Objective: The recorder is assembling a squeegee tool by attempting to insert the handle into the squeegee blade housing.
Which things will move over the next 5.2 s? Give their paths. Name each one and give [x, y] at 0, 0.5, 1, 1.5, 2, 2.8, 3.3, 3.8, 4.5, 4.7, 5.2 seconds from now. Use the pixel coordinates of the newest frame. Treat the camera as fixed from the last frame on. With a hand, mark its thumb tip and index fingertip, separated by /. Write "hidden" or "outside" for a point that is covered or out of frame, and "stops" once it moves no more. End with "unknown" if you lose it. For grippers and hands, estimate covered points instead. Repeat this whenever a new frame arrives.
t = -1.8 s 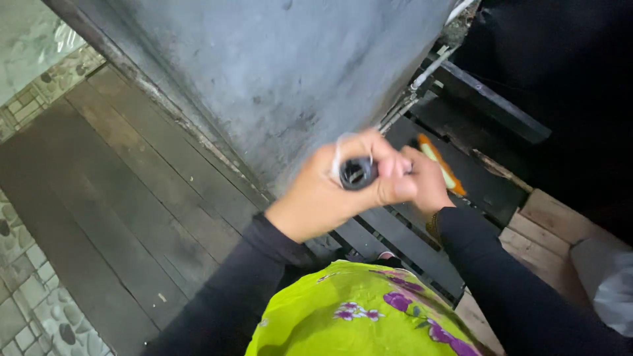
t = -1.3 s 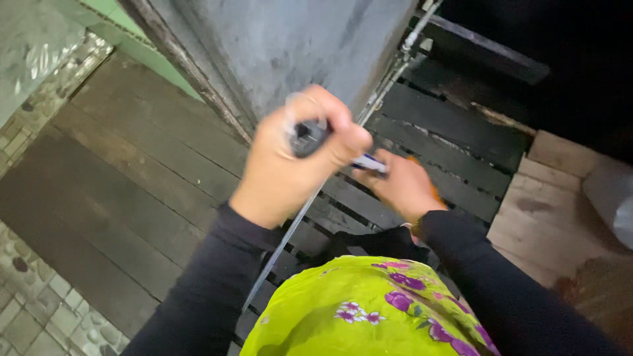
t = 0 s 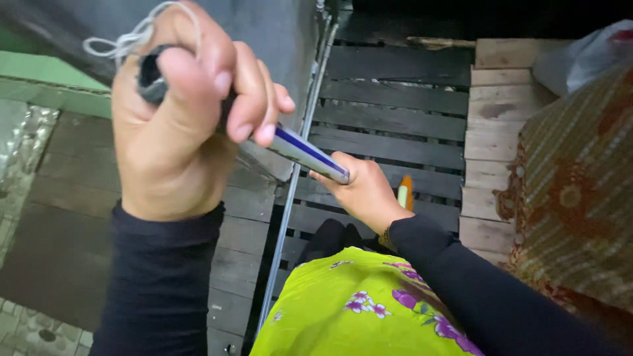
broom with silver-blue handle and orange head: [336, 173] [381, 231] [255, 193] [250, 179] [317, 189] [197, 169] [294, 201] [320, 212] outside outside outside
left hand: [181, 80]/[217, 106] [308, 185]/[306, 192] [110, 147]/[104, 154] [93, 144]/[81, 140] [224, 165]/[223, 161] outside [199, 175]/[200, 175] [232, 198]/[224, 197] outside outside outside
right hand: [314, 176]/[330, 179] [369, 222]/[381, 222] [270, 183]/[277, 175] [277, 174]/[292, 175] [334, 189]/[352, 185] [248, 172]/[277, 181] [320, 207]/[334, 208] [339, 211]/[351, 213] outside outside outside

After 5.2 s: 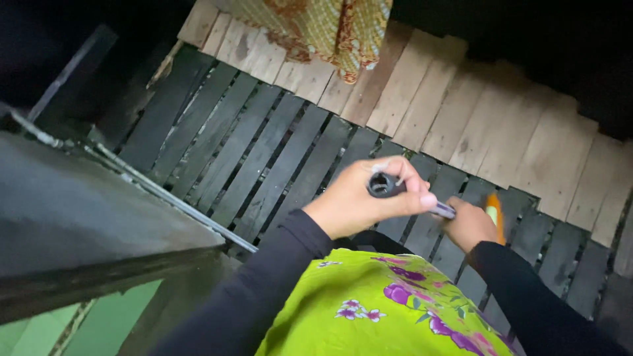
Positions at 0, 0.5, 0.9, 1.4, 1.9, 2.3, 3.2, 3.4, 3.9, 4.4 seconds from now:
broom with silver-blue handle and orange head: [446, 211] [295, 132] [403, 190] [513, 248] [459, 234] [537, 281] [511, 276] [556, 297] [583, 327] outside
left hand: [428, 203]/[412, 201] outside [313, 148]/[312, 138] [503, 243]/[496, 233] [385, 249]/[374, 248] [512, 282]/[502, 273] [438, 263]/[423, 252] [526, 293]/[515, 285] [602, 335]/[587, 325] outside
right hand: [434, 218]/[446, 215] [297, 146]/[318, 151] [399, 195]/[418, 197] [489, 252]/[498, 244] [419, 231]/[432, 222] [504, 275]/[511, 269] [467, 266]/[483, 263] [517, 287]/[524, 280] [517, 303]/[523, 290] [532, 328]/[547, 324]

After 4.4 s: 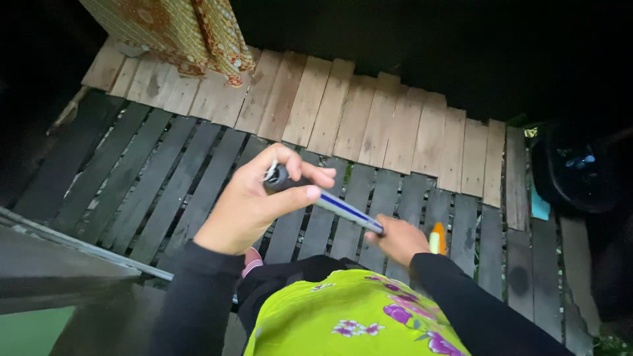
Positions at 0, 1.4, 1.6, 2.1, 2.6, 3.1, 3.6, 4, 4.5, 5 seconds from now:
broom with silver-blue handle and orange head: [373, 225] [379, 222] [392, 231] [344, 219] [371, 212] [399, 214] [406, 184] [449, 184] [417, 182] [410, 156]
left hand: [313, 190]/[295, 180] [304, 200]/[292, 189] [347, 231]/[334, 219] [275, 194]/[257, 184] [288, 187]/[272, 176] [355, 213]/[341, 200] [379, 130]/[358, 113] [411, 141]/[400, 121] [382, 144]/[369, 128] [396, 82]/[382, 60]
right hand: [366, 236]/[379, 233] [373, 228]/[385, 225] [388, 236]/[395, 230] [337, 226]/[351, 223] [364, 221]/[379, 218] [390, 226]/[398, 222] [379, 200]/[395, 202] [424, 202]/[439, 202] [399, 203]/[410, 201] [388, 183]/[401, 187]

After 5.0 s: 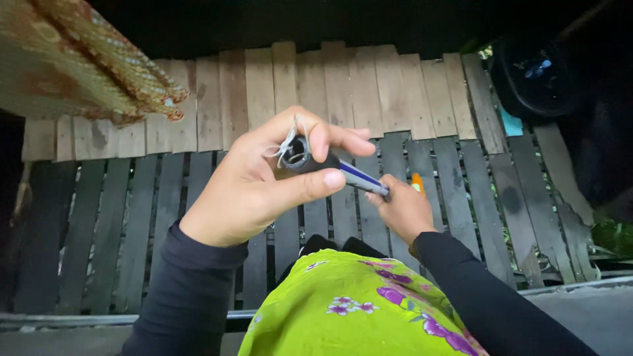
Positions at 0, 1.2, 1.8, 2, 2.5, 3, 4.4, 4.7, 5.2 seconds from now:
broom with silver-blue handle and orange head: [379, 188] [384, 204] [431, 208] [431, 207] [423, 213] [396, 207] [377, 214] [384, 213] [419, 228]
left hand: [337, 179]/[315, 161] [375, 214]/[353, 191] [412, 232]/[398, 222] [416, 222]/[404, 214] [415, 225]/[401, 227] [391, 191]/[368, 207] [361, 206]/[340, 212] [317, 211]/[309, 218] [385, 233]/[380, 240]
right hand: [367, 196]/[381, 194] [361, 205]/[377, 201] [416, 209]/[427, 202] [417, 209]/[426, 199] [408, 216]/[418, 206] [372, 209]/[389, 206] [351, 214]/[367, 205] [364, 209]/[379, 202] [411, 230]/[415, 220]

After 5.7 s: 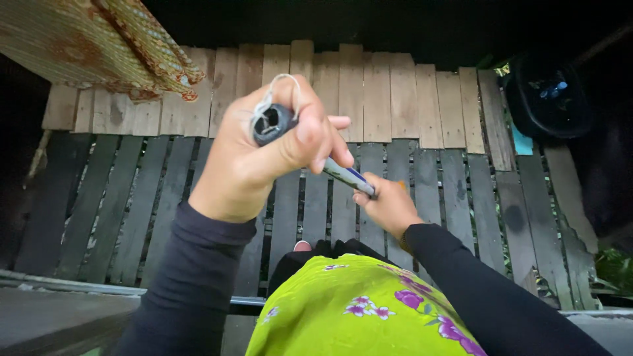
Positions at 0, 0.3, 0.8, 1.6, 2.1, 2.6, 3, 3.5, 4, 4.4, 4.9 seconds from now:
broom with silver-blue handle and orange head: [365, 187] [387, 172] [389, 187] [389, 180] [394, 195] [341, 179] [379, 182] [405, 203] [355, 183] [406, 187] [366, 179]
left hand: [320, 128]/[308, 145] [338, 145]/[325, 151] [362, 184]/[353, 186] [353, 184]/[331, 180] [361, 186]/[351, 187] [265, 105]/[250, 127] [295, 124]/[287, 136] [373, 181]/[364, 182] [281, 107]/[269, 124] [359, 183]/[350, 182] [325, 140]/[317, 142]
right hand: [356, 197]/[361, 193] [381, 182]/[388, 175] [384, 196]/[394, 189] [378, 185]/[384, 178] [386, 205]/[394, 196] [326, 191]/[340, 190] [363, 190]/[378, 190] [395, 212]/[407, 211] [342, 196]/[358, 192] [397, 197]/[410, 192] [356, 188]/[370, 186]

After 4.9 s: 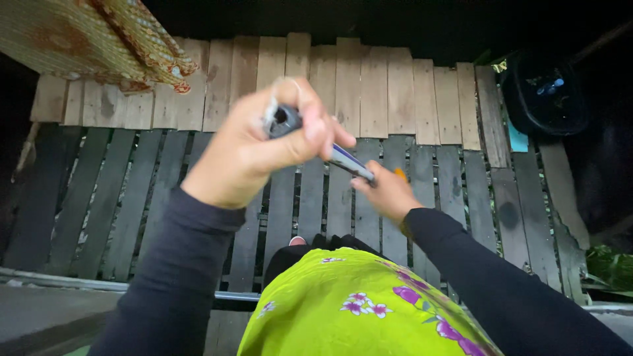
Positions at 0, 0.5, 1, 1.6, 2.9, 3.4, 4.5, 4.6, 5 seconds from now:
broom with silver-blue handle and orange head: [365, 174] [350, 162] [412, 196] [398, 216] [401, 163] [337, 151] [384, 164] [368, 153] [382, 158]
left hand: [325, 132]/[316, 134] [227, 80]/[221, 98] [376, 185]/[367, 184] [345, 165]/[342, 164] [364, 161]/[352, 152] [308, 94]/[291, 79] [417, 186]/[405, 173] [410, 180]/[400, 162] [372, 176]/[359, 167]
right hand: [353, 184]/[367, 182] [335, 171]/[354, 172] [405, 205]/[415, 198] [385, 229]/[405, 223] [396, 174]/[406, 168] [328, 162]/[339, 161] [374, 150]/[366, 142] [374, 149]/[364, 141] [375, 164]/[378, 158]

